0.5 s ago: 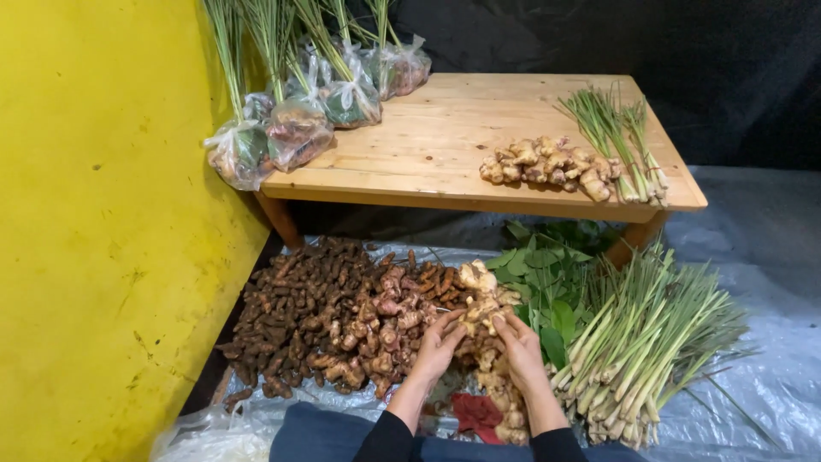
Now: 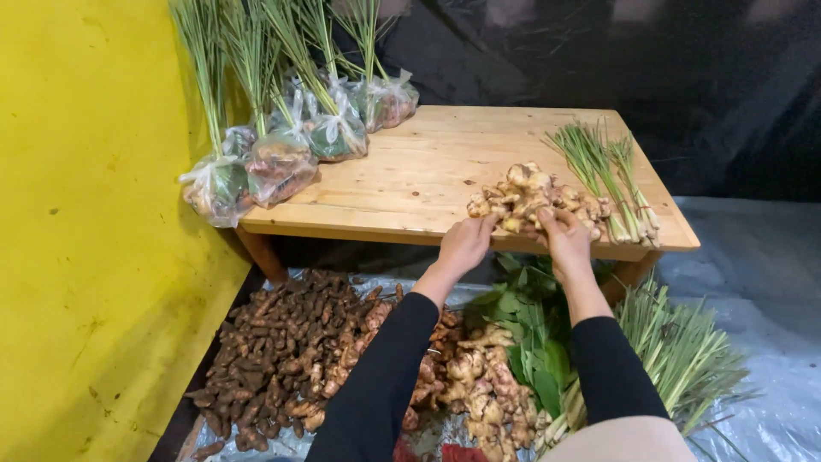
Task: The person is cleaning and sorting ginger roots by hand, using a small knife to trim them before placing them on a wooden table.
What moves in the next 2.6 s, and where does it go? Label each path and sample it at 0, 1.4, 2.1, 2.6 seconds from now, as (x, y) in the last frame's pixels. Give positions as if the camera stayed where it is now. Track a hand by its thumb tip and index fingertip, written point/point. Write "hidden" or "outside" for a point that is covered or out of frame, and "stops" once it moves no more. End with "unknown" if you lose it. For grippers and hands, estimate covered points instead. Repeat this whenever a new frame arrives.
large pale ginger root cluster: (521, 199) (523, 177) stops
left hand: (492, 217)/(491, 236) (447, 411)/(452, 401) (473, 396)/(472, 389) (490, 424)/(478, 405)
right hand: (544, 208)/(552, 207) (492, 377)/(508, 351) (460, 447)/(469, 433) (465, 461)/(474, 454)

